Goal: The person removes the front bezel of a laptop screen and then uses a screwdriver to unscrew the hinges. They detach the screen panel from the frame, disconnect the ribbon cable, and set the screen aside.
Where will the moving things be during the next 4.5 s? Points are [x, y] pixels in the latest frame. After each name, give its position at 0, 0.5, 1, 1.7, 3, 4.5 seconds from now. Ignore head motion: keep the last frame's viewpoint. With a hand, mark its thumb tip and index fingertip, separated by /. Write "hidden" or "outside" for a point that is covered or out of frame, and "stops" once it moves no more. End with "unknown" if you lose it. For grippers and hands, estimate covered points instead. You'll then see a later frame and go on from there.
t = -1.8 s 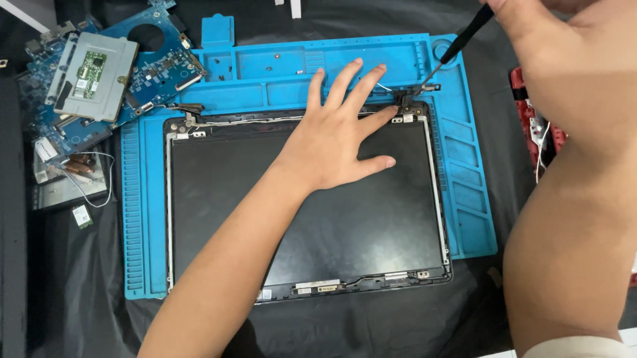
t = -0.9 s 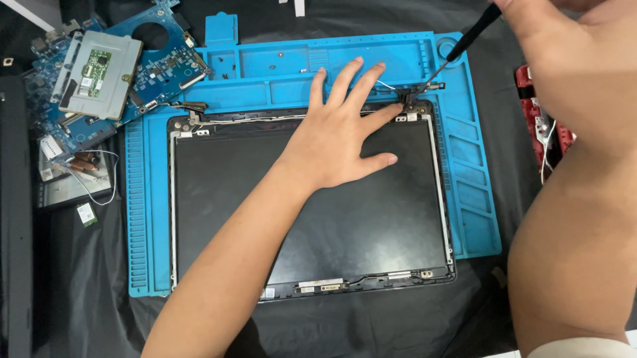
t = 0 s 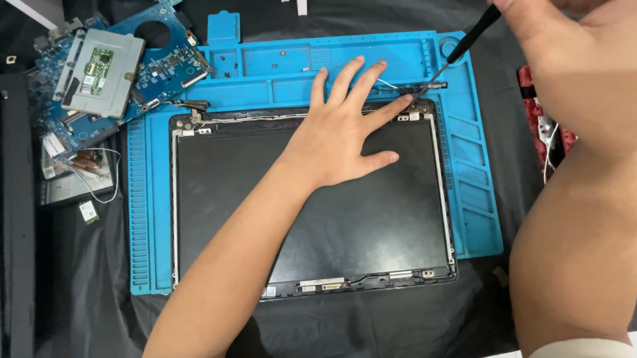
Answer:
left hand: [395, 159]/[406, 101] [395, 158]/[407, 100] [395, 159]/[408, 101] [392, 159]/[398, 110] stops
right hand: [514, 6]/[506, 11] [520, 19]/[500, 9] [523, 19]/[508, 15] [506, 10]/[495, 4] [500, 27]/[499, 8] [495, 29]/[493, 4]

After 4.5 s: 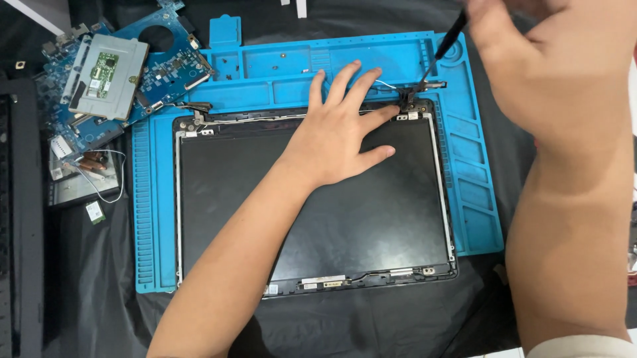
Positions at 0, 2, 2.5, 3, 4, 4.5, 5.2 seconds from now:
black-handled screwdriver with blue cap: [448, 41] hidden hidden [452, 43] [548, 172] [609, 254] [574, 272]
left hand: [391, 153]/[392, 112] [302, 69]/[295, 71] [291, 65]/[286, 58] [357, 106]/[365, 81] [359, 101]/[361, 98] [352, 106]/[352, 104] [351, 106]/[354, 104]

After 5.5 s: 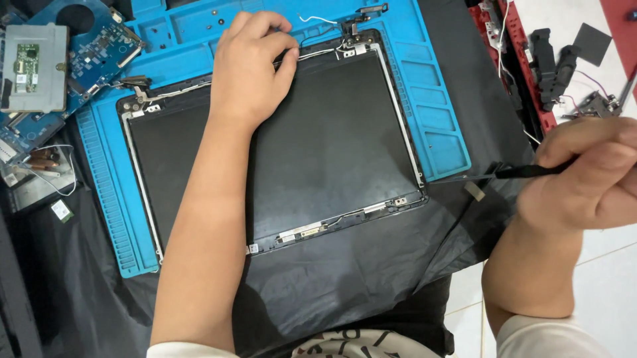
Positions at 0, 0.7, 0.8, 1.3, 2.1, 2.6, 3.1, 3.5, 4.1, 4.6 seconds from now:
black-handled screwdriver with blue cap: [523, 171] [543, 182] [555, 174] [496, 191] [496, 153] [504, 169] [509, 170] [510, 162] [510, 147] [500, 147]
left hand: [290, 52]/[293, 50] [294, 52]/[292, 52] [294, 52]/[293, 51] [293, 52]/[291, 48] [436, 131]/[450, 113] [480, 181]/[490, 162] [492, 187]/[483, 160] [497, 190]/[504, 160] [486, 182]/[484, 158] [487, 171]/[486, 158]
right hand: [624, 152]/[600, 126] [555, 202]/[603, 143] [565, 195]/[617, 115] [500, 201]/[556, 163] [496, 153]/[529, 113] [481, 170]/[516, 136] [517, 181]/[528, 146] [525, 177]/[530, 115] [494, 148]/[564, 68] [511, 157]/[572, 105]

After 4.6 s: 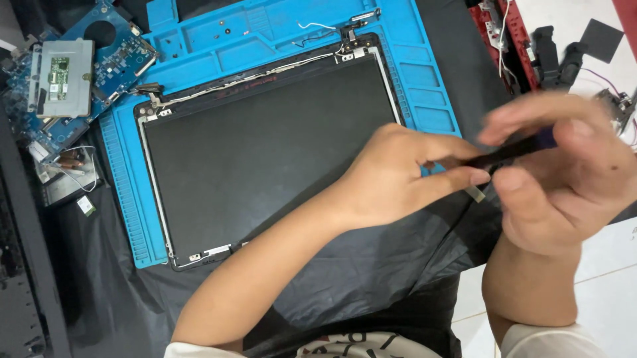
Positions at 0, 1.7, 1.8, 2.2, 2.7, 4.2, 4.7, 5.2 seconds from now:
black-handled screwdriver with blue cap: [493, 158] hidden hidden hidden [531, 139] hidden hidden [511, 111]
metal hinge with long silver rail: [390, 93] [390, 93] [390, 93] [390, 93] [390, 93] [26, 44] [76, 39] [88, 28]
left hand: [478, 183]/[479, 168] [310, 62]/[294, 67] [257, 30]/[242, 30] [204, 19]/outside [340, 104]/[337, 86] outside outside [230, 204]/[207, 142]

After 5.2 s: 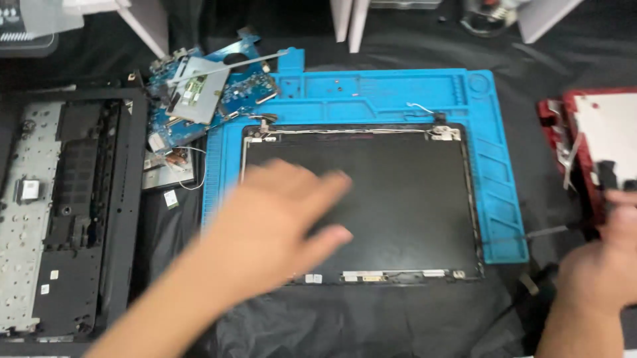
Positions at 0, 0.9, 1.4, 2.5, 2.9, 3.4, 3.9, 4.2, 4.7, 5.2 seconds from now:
black-handled screwdriver with blue cap: [577, 226] [621, 197] [498, 85] [427, 96] [243, 79] [238, 77] [233, 79] [230, 80] [219, 76] [225, 77]
left hand: [342, 238]/[340, 182] [395, 178]/[398, 149] [393, 176]/[396, 145] [400, 183]/[394, 138] [395, 163]/[396, 132] [394, 172]/[399, 134] [394, 180]/[397, 136] [398, 179]/[396, 130] [400, 191]/[396, 138] [397, 182]/[402, 140]
right hand: [629, 214]/[612, 202] outside/[635, 229] [536, 86]/[543, 76] [464, 78]/[484, 48] [264, 63]/[266, 17] [246, 53]/[245, 35] [234, 58]/[237, 38] [231, 58]/[220, 50] [220, 61]/[202, 56] [217, 52]/[225, 46]

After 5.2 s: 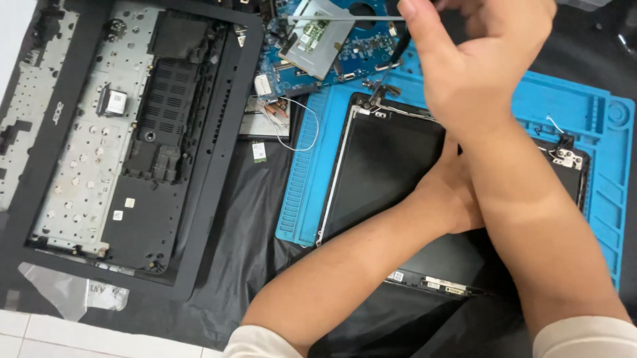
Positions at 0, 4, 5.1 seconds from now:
black-handled screwdriver with blue cap: [403, 44] hidden [392, 60]
left hand: [510, 204]/[529, 157] [337, 117]/[341, 103] [335, 119]/[341, 107]

